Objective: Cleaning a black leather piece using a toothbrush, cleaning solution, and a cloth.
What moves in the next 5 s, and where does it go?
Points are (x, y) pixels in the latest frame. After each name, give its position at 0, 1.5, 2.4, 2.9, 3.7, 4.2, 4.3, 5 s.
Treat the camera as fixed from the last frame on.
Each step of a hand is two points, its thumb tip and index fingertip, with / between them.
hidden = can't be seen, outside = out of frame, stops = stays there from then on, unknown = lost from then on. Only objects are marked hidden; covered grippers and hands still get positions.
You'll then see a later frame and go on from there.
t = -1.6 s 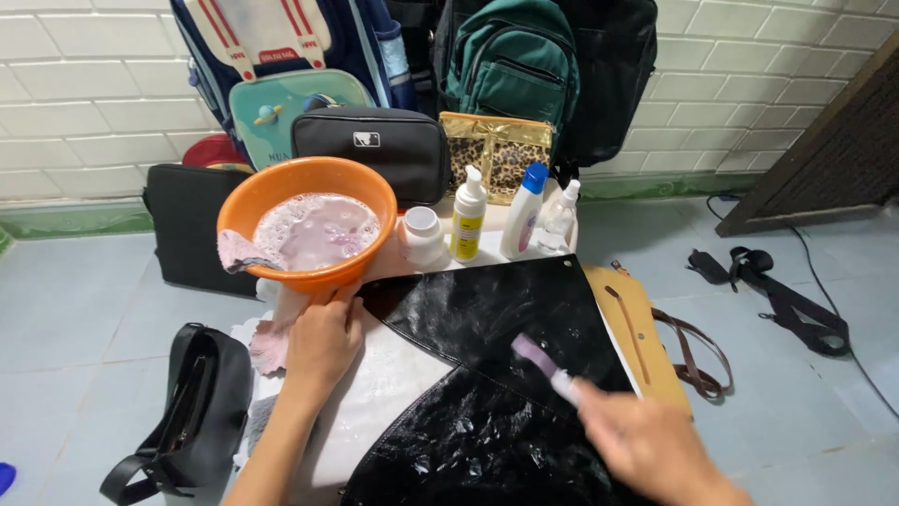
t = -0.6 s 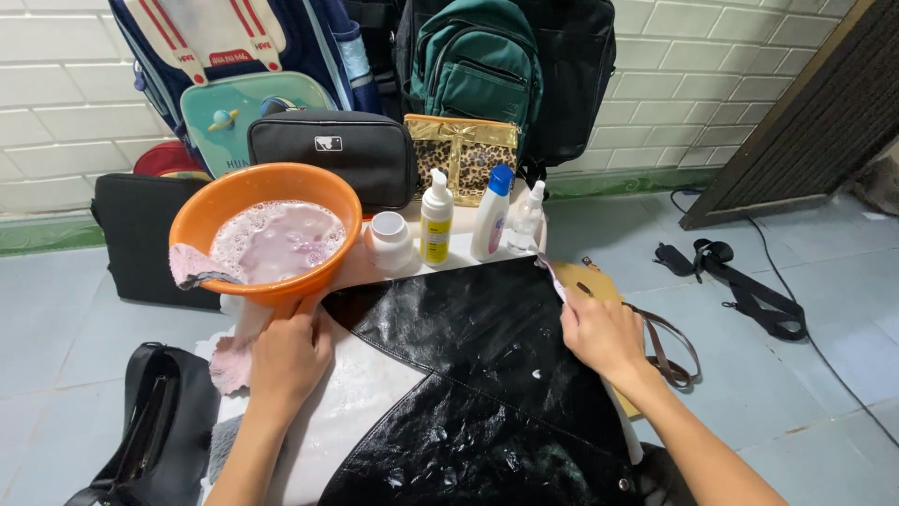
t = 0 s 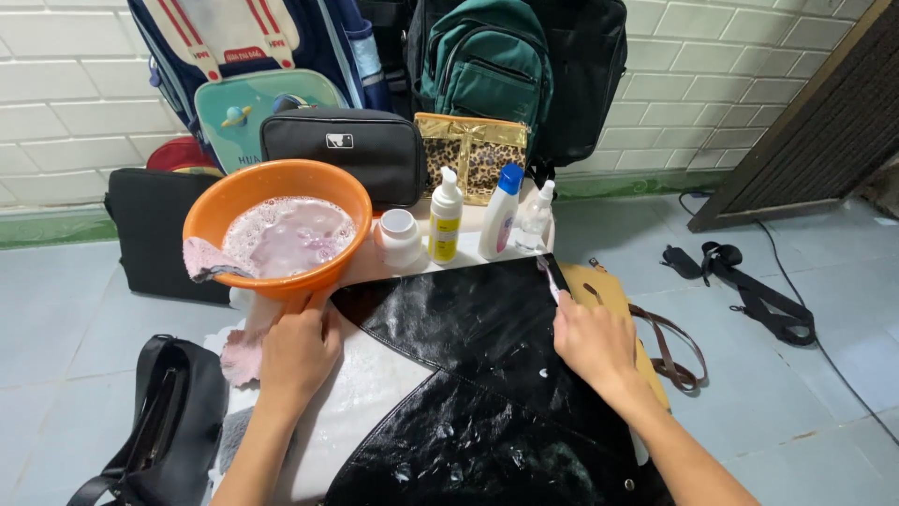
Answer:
purple and white toothbrush: (553, 288) (602, 378) (620, 436) (562, 374) (463, 373) (472, 300) (430, 343) (382, 320)
right hand: (566, 315)/(569, 307) (639, 415)/(616, 386) (650, 488)/(638, 452) (595, 410)/(584, 381) (503, 404)/(483, 386) (491, 329)/(482, 318) (462, 367)/(445, 351) (407, 343)/(398, 335)

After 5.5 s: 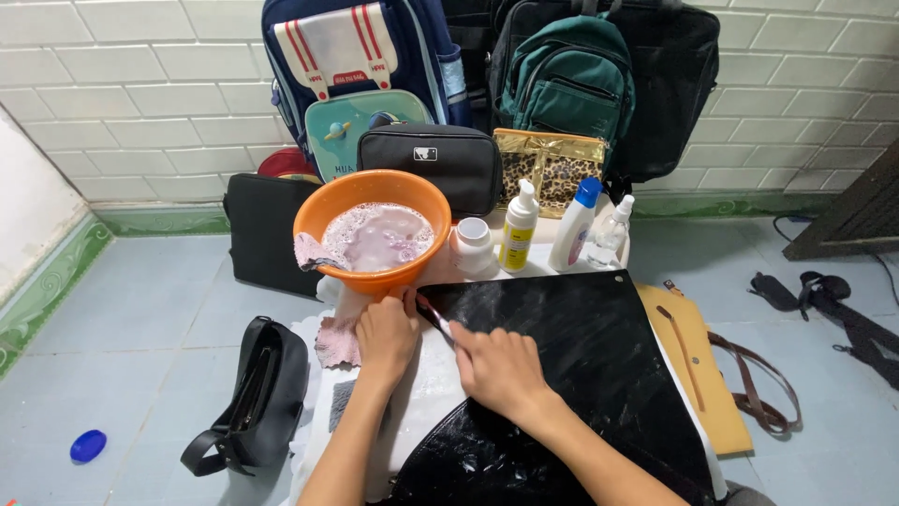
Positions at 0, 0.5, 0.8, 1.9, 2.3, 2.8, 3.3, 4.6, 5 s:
purple and white toothbrush: (444, 325) (481, 308) (497, 310) (595, 363) (647, 375) (576, 384) (558, 318) (467, 343) (471, 308)
right hand: (466, 349)/(458, 329) (489, 340)/(496, 319) (504, 350)/(501, 325) (630, 397)/(604, 377) (675, 420)/(660, 380) (614, 421)/(584, 394) (573, 347)/(567, 333) (497, 369)/(477, 354) (491, 338)/(481, 317)

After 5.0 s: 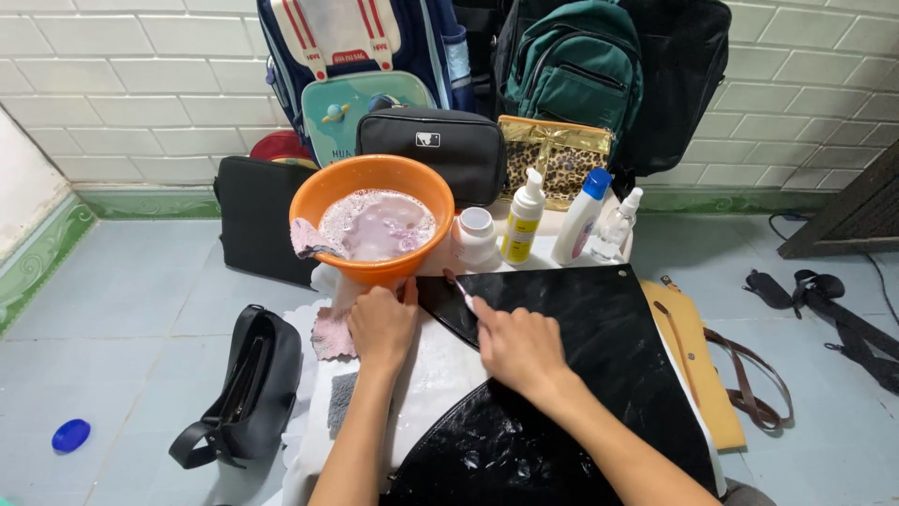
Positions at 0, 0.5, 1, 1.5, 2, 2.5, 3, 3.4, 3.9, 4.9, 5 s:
purple and white toothbrush: (466, 297) (473, 297) (470, 300) (482, 331) (464, 350) (507, 315) (516, 303) (540, 315) (504, 317) (579, 310) (595, 308)
right hand: (487, 327)/(476, 306) (489, 329)/(486, 300) (487, 335)/(483, 303) (514, 363)/(489, 342) (506, 386)/(475, 359) (534, 355)/(516, 321) (533, 341)/(526, 307) (561, 350)/(542, 328) (537, 349)/(515, 332) (595, 335)/(592, 341) (608, 334)/(609, 335)

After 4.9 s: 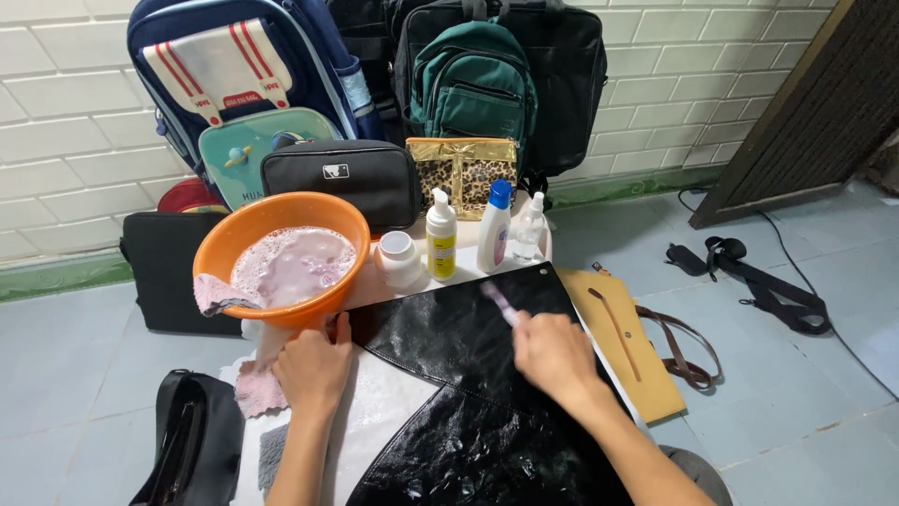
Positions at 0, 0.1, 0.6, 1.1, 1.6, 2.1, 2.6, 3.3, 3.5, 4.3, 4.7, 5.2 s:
purple and white toothbrush: (507, 311) (520, 306) (518, 312) (550, 304) (523, 350) (557, 335) (539, 342) (501, 323) (519, 304) (534, 296) (560, 294) (511, 311)
right hand: (524, 332)/(524, 337) (535, 328)/(538, 329) (534, 330)/(532, 341) (568, 322)/(575, 335) (542, 365)/(560, 394) (576, 362)/(580, 353) (560, 380)/(555, 347) (525, 357)/(524, 338) (533, 337)/(537, 327) (549, 325)/(541, 314) (577, 329)/(575, 312) (528, 343)/(524, 320)

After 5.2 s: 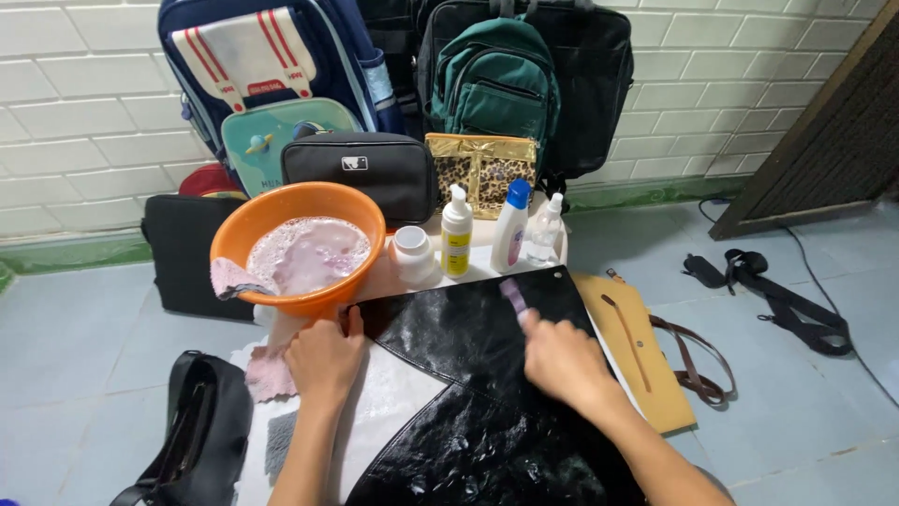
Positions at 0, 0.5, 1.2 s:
purple and white toothbrush: (521, 311) (447, 353) (457, 304)
right hand: (537, 343)/(534, 320) (477, 381)/(457, 370) (477, 332)/(466, 325)

